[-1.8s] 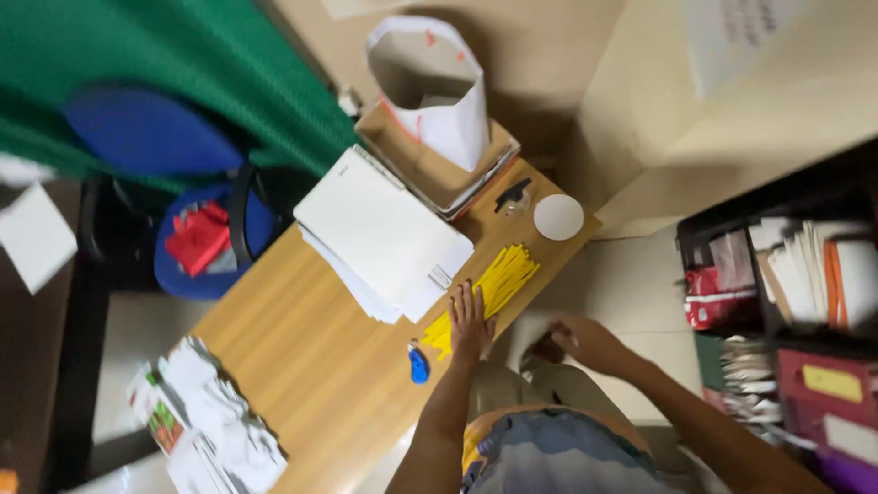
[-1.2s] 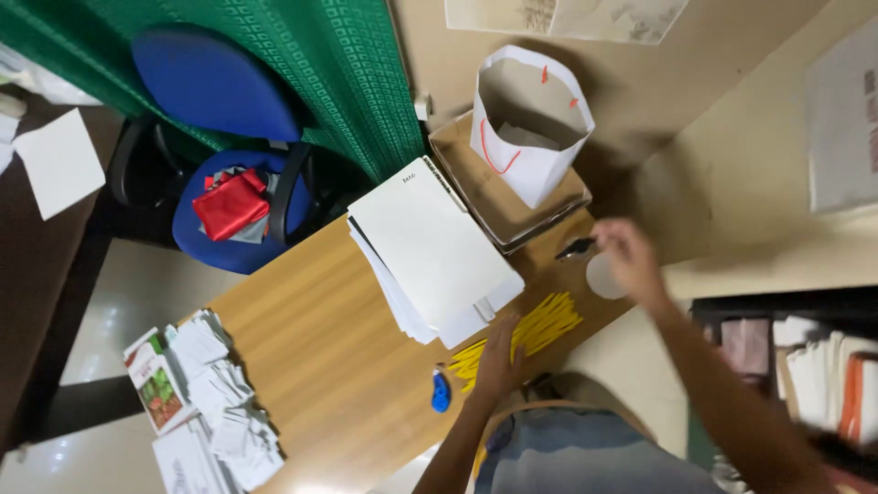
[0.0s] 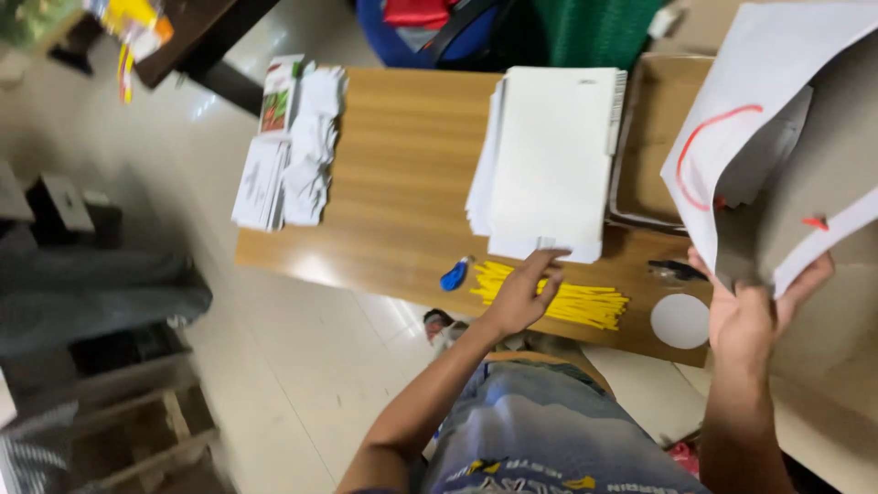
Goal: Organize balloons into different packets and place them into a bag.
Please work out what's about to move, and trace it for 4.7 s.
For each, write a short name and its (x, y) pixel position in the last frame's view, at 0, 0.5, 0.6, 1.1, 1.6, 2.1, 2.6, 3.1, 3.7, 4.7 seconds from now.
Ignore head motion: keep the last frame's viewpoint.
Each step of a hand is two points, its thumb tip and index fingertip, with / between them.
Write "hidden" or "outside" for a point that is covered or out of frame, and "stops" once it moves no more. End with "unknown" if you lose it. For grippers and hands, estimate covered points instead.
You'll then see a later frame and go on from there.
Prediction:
white paper bag with red handles: (775, 144) (341, 227) (311, 239) (362, 284) (385, 118) (458, 92) (452, 129) stops
thick stack of white paper packets: (306, 195) (306, 195) (306, 195) (306, 195) (306, 195) (306, 195) (306, 195) (373, 179) (389, 199) (348, 248)
left hand: (560, 276)/(565, 251) (340, 287)/(326, 242) (326, 286)/(310, 243) (333, 309)/(326, 262) (363, 129)/(369, 92) (378, 233)/(390, 223) (324, 240)/(334, 235) (307, 247)/(319, 243) (323, 238)/(335, 236) (336, 228)/(363, 231)
right hand: (735, 284)/(811, 235) (422, 310)/(432, 268) (403, 319)/(406, 280) (433, 327)/(450, 289) (430, 194)/(455, 166) (560, 146)/(579, 125) (504, 214)/(532, 200) (377, 183)/(423, 175) (392, 204)/(416, 192) (363, 262)/(388, 225)

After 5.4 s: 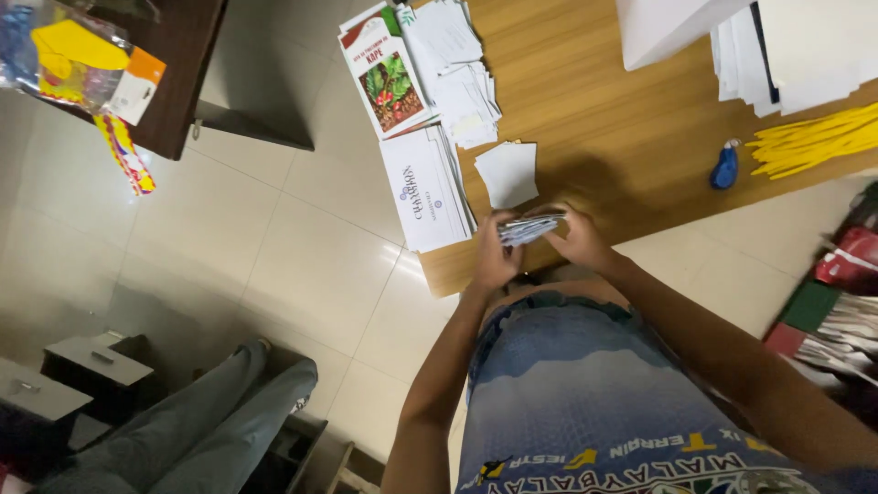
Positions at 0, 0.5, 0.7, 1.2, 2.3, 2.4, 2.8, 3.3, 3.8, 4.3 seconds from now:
white paper bag with red handles: (672, 25) (672, 25) (672, 25) (672, 25) (715, 12) outside outside outside stops
thick stack of white paper packets: (530, 228) (529, 218) (537, 221) (636, 205) (682, 12) hidden hidden hidden hidden hidden
thin stack of white paper packets: (508, 173) (508, 173) (508, 173) (508, 173) (508, 173) (508, 173) (508, 173) (508, 173) (505, 181) (542, 204)
left hand: (519, 240)/(510, 217) (514, 238)/(510, 220) (524, 243)/(520, 226) (527, 14)/(504, 11) (595, 145)/(593, 70) (588, 143)/(580, 65) (552, 78)/outside (551, 132)/(544, 95) (499, 208)/(468, 186) (521, 225)/(507, 178)
right hand: (538, 233)/(537, 210) (532, 232)/(535, 214) (539, 240)/(538, 221) (610, 228)/(605, 212) (601, 81)/(621, 53) (590, 84)/(604, 46) (692, 147)/(695, 121) (618, 210)/(611, 199) (562, 261)/(561, 244) (549, 275)/(549, 266)

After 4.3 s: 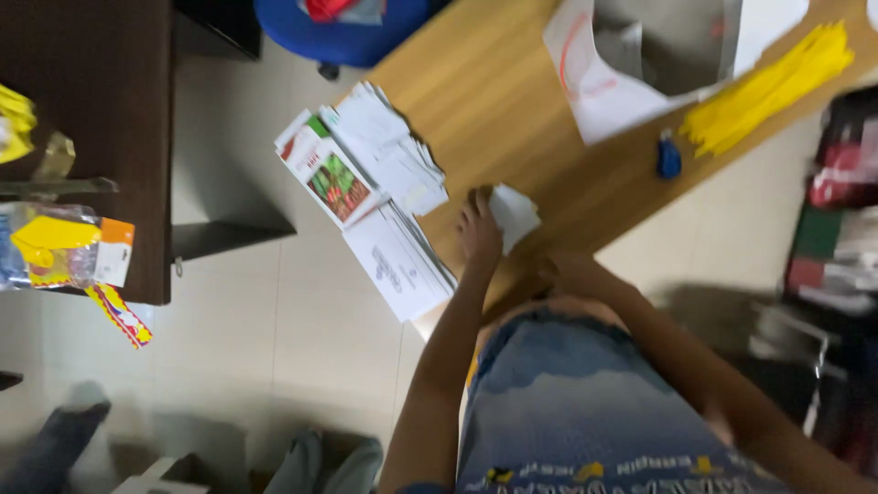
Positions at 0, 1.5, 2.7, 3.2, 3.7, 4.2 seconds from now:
white paper bag with red handles: (645, 62) (645, 62) (573, 112) (564, 116) (567, 113) (574, 109)
thin stack of white paper packets: (512, 215) (510, 224) (731, 105) hidden hidden hidden
left hand: (504, 233)/(479, 192) (470, 265)/(471, 258) (556, 167)/(522, 123) (547, 165)/(507, 128) (540, 171)/(507, 127) (547, 179)/(508, 127)
right hand: (542, 278)/(541, 268) (529, 228)/(531, 215) (657, 154)/(673, 121) (537, 145)/(542, 141) (539, 137)/(539, 128) (550, 82)/(548, 68)

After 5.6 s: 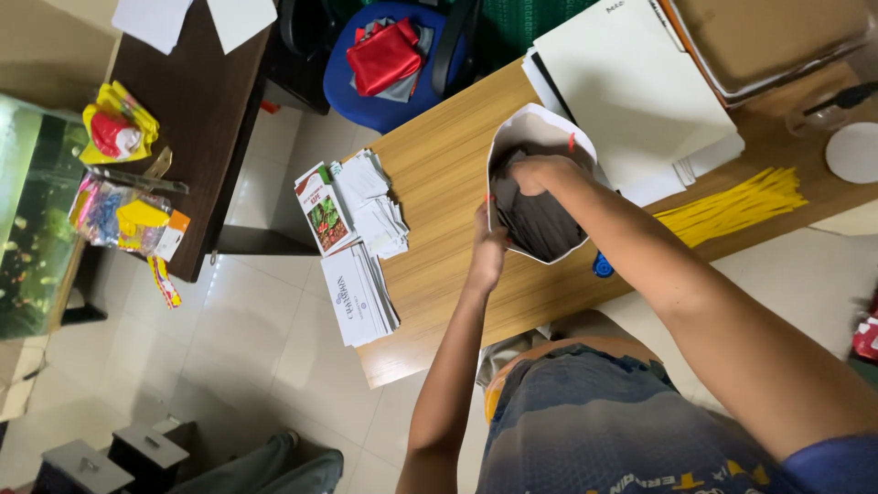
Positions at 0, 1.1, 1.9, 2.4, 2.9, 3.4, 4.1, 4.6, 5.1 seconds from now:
white paper bag with red handles: (543, 182) (611, 169) (532, 177) (532, 177) (532, 177) (495, 236) (483, 244) (486, 251) (488, 228)
uneven stack of white paper packets: (381, 226) (395, 214) (388, 205) (432, 232) (491, 302) (578, 337) (498, 301) (460, 232) hidden
left hand: (498, 231)/(488, 198) (444, 237)/(427, 226) (411, 223)/(382, 211) (440, 254)/(438, 245) (449, 275)/(452, 258) (448, 265)/(437, 221) (436, 275)/(427, 229) (439, 278)/(427, 234) (438, 257)/(434, 220)
right hand: (531, 187)/(518, 185) (656, 219)/(671, 208) (436, 223)/(449, 211) (459, 257)/(473, 248) (490, 333)/(495, 315) (567, 363)/(570, 344) (533, 320)/(542, 313) (473, 231)/(471, 237) (468, 209)/(476, 194)

